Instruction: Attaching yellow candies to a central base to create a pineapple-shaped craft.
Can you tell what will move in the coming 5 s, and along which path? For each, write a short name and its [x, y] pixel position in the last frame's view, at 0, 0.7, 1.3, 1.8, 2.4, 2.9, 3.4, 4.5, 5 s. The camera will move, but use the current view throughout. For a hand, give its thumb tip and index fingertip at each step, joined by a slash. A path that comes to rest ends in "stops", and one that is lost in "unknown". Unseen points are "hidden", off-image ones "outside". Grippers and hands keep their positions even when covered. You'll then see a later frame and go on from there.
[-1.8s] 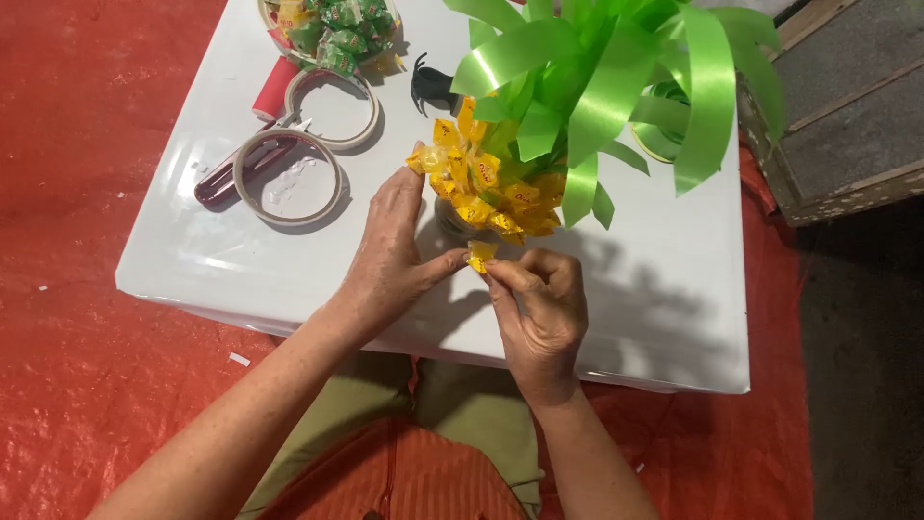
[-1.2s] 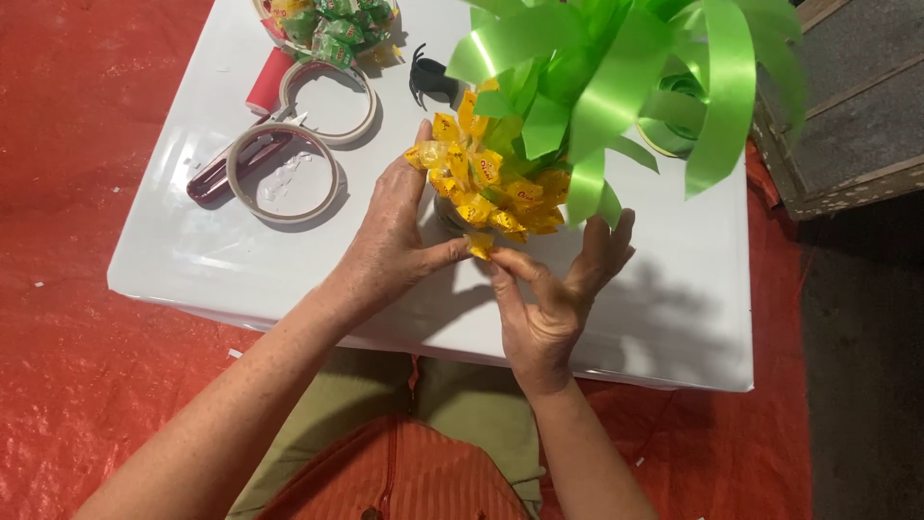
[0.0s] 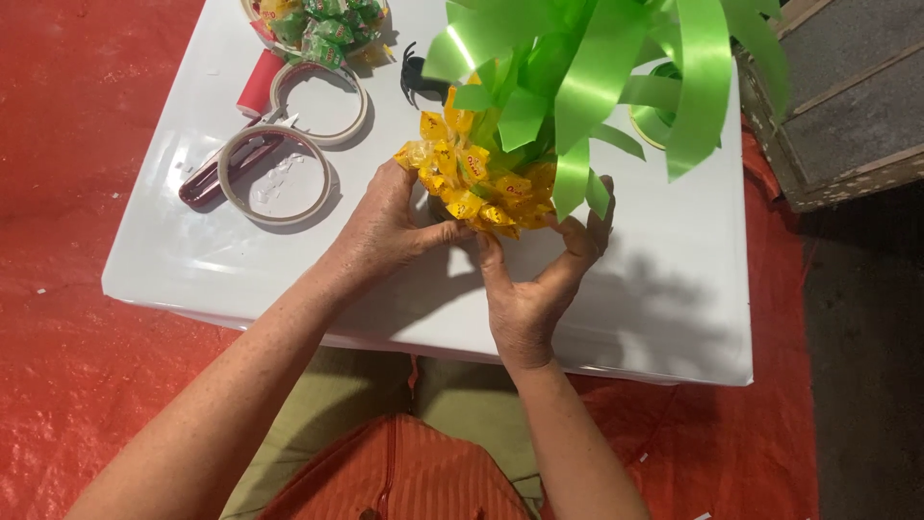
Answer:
candy pineapple with green ribbon leaves: [513, 142] [517, 143] [519, 146] [525, 153] [548, 159] [546, 161] [554, 165] stops
left hand: [485, 225]/[450, 141] [482, 228]/[449, 147] [480, 233]/[448, 153] [471, 252]/[449, 163] [457, 255]/[440, 187] [475, 236]/[452, 213] [473, 226]/[455, 231] [497, 250]/[451, 229] [496, 257]/[461, 239]
right hand: [480, 228]/[547, 221] [476, 236]/[546, 177] [486, 232]/[528, 182] [472, 260]/[511, 202] [493, 264]/[536, 209] [494, 267]/[534, 210] [491, 262]/[533, 205] [506, 274]/[561, 214] [501, 289]/[525, 271]

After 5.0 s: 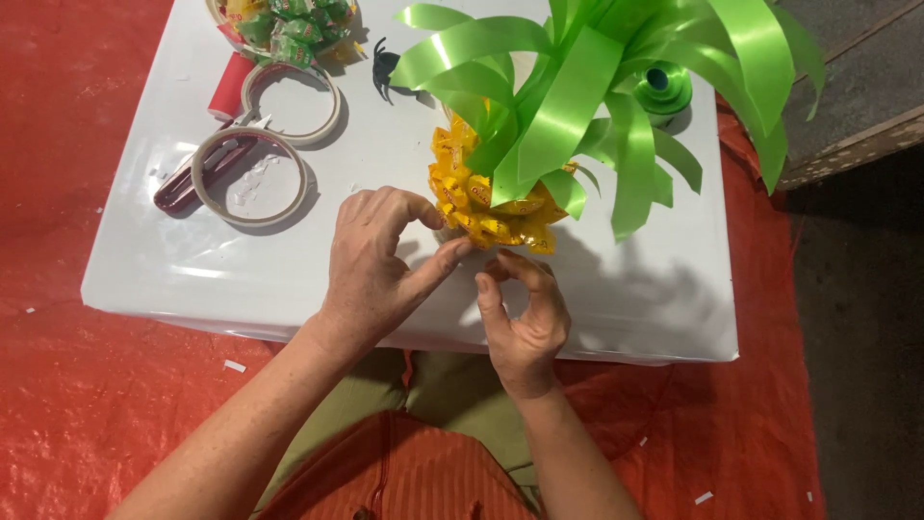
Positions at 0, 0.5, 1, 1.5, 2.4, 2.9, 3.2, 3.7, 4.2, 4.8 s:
candy pineapple with green ribbon leaves: [527, 152] [522, 152] [524, 151] [520, 147] [530, 155] [522, 152] [523, 146] [515, 140] [455, 79] [454, 57]
left hand: [471, 242]/[434, 227] [456, 244]/[442, 241] [438, 229]/[436, 218] [450, 242]/[431, 224] [452, 245]/[430, 228] [451, 249]/[438, 231] [456, 253]/[428, 225] [467, 253]/[435, 180] [422, 206]/[398, 135] [444, 183]/[400, 111]
right hand: [480, 276]/[502, 256] [473, 264]/[477, 258] [472, 254]/[477, 238] [492, 264]/[510, 261] [472, 263]/[477, 245] [475, 252]/[468, 234] [492, 285]/[494, 275] [526, 246]/[537, 230] [478, 183]/[484, 172] [532, 106]/[526, 103]

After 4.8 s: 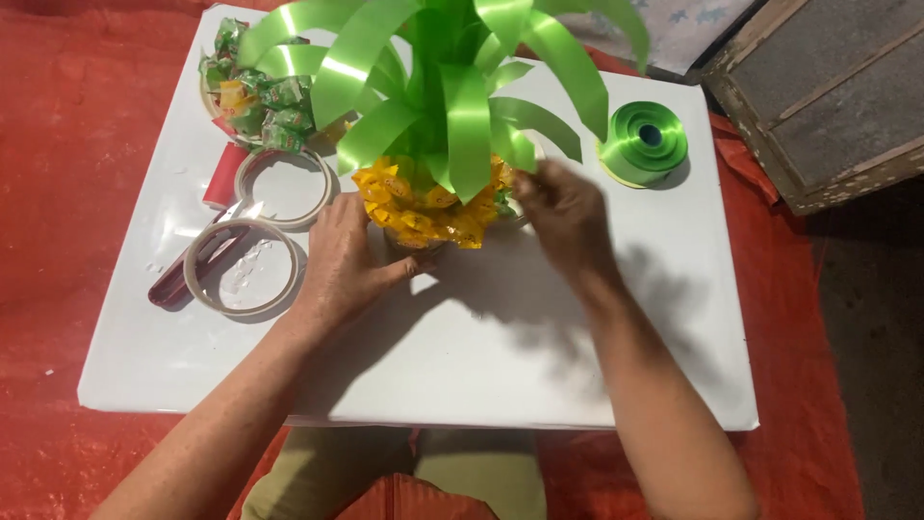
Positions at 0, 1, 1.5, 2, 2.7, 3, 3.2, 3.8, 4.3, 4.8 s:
yellow wrapped candy: hidden hidden [536, 165] [550, 183] [458, 293] [430, 311] [440, 302] [429, 290] [433, 263] [429, 256]
left hand: [431, 263]/[385, 193] [382, 253]/[367, 175] [370, 252]/[367, 179] [355, 238]/[350, 172] [415, 319]/[409, 291] [429, 317]/[421, 304] [430, 307]/[418, 301] [435, 302]/[417, 288] [436, 274]/[416, 270] [430, 264]/[414, 271]
right hand: [518, 182]/[512, 177] [506, 188]/[515, 183] [546, 166]/[561, 162] [567, 182]/[571, 181] [464, 302]/[467, 294] [439, 319]/[431, 313] [450, 313]/[450, 295] [491, 300]/[495, 285] [515, 271]/[512, 242] [450, 282]/[470, 197]

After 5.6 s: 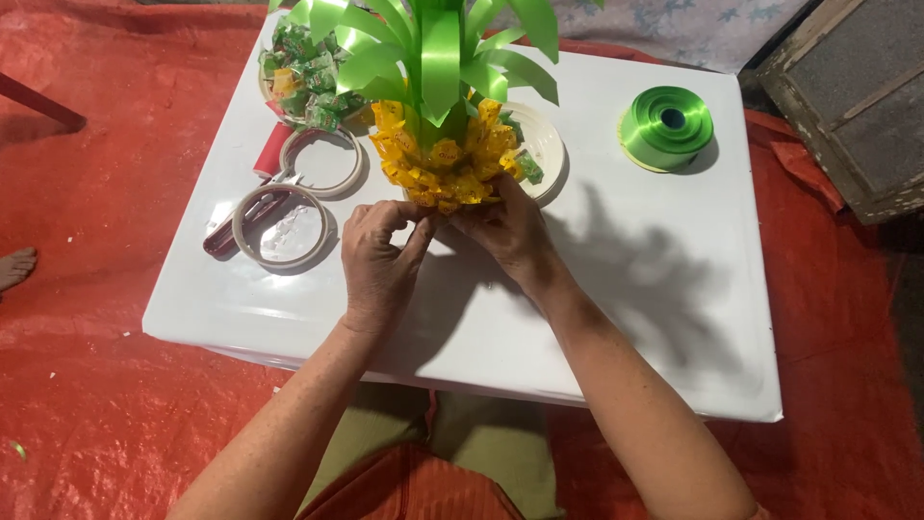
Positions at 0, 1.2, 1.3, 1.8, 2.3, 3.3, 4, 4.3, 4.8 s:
left hand: [430, 215]/[423, 225] [445, 218]/[408, 150] [443, 216]/[414, 155] [443, 211]/[416, 153] [442, 214]/[411, 151] [389, 255]/[351, 176] [371, 191]/[373, 151] [391, 180]/[401, 168] [373, 187]/[370, 169]
right hand: [439, 219]/[466, 178] [435, 211]/[461, 177] [435, 206]/[459, 174] [446, 213]/[462, 165] [453, 223]/[464, 181] [485, 222]/[480, 211] [498, 220]/[491, 209] stops

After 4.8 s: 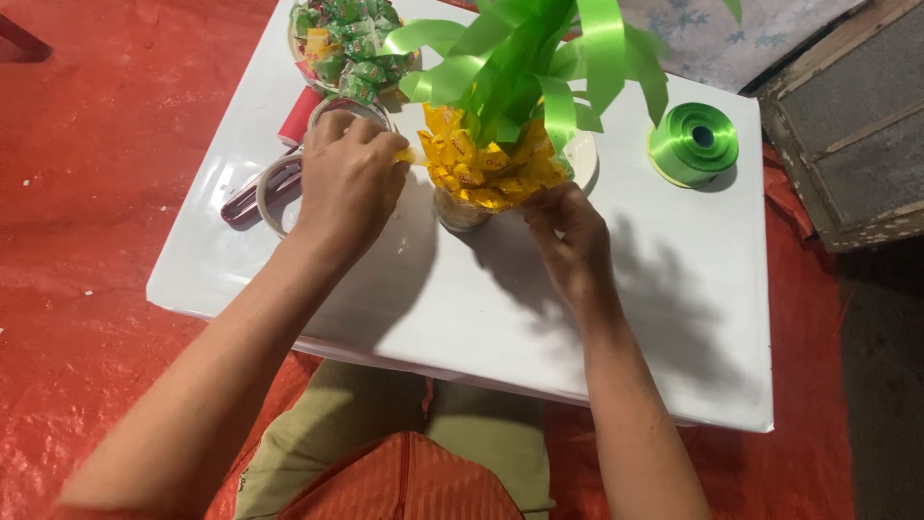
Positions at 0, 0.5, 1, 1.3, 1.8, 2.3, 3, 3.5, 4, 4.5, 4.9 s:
yellow wrapped candy: [406, 156] [441, 252] [470, 287] [470, 279] [478, 237] [482, 221] [483, 213] [484, 212] [481, 214] hidden hidden
left hand: [401, 170]/[400, 151] [432, 260]/[451, 260] [465, 295]/[469, 282] [462, 292]/[468, 256] [475, 243]/[471, 224] [472, 225]/[468, 215] [468, 219]/[461, 216] [471, 216]/[461, 212] [466, 214]/[431, 129] [468, 212]/[447, 142] [472, 212]/[448, 145]
right hand: [535, 215]/[529, 204] [506, 259]/[504, 253] [480, 295]/[471, 268] [478, 291]/[483, 275] [473, 243]/[486, 230] [499, 227]/[553, 162] [467, 225]/[507, 165] [470, 214]/[508, 165] stops

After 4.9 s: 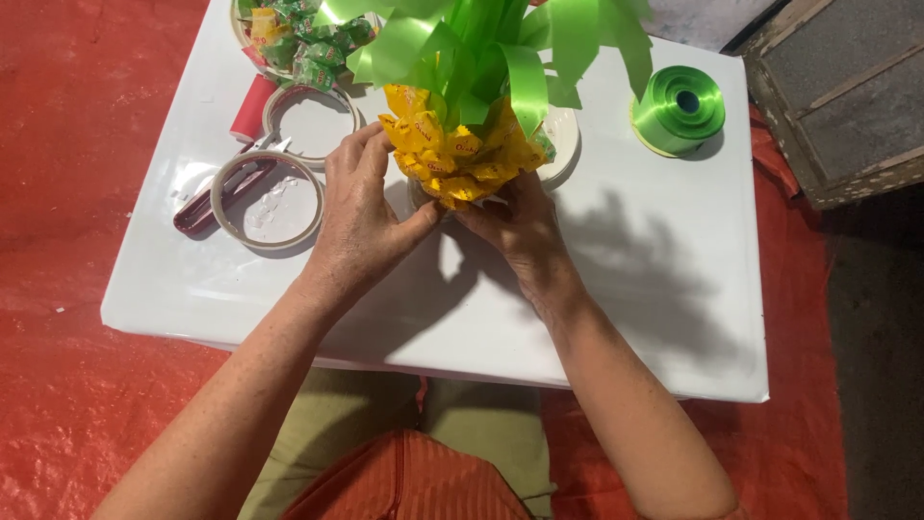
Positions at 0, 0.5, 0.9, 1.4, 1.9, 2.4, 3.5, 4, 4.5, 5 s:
candy pineapple with green ribbon leaves: [465, 116] [465, 115] [465, 117] [461, 128] [469, 116] [464, 114] [429, 112] [445, 116] [464, 116] [455, 125]
left hand: [440, 204]/[408, 133] [430, 202]/[407, 131] [426, 201]/[411, 131] [432, 254]/[397, 163] [378, 225]/[347, 169] [329, 192]/[333, 157] [370, 230]/[327, 126] [365, 211]/[322, 117] [364, 212]/[330, 132] [361, 270]/[339, 196]
right hand: [438, 208]/[471, 147] [444, 210]/[473, 143] [465, 196]/[482, 143] [511, 207]/[522, 162] [505, 216]/[502, 184] [501, 206]/[506, 177] [495, 204]/[494, 183] [493, 206]/[491, 182] [493, 211]/[490, 177] [602, 124]/[605, 102]

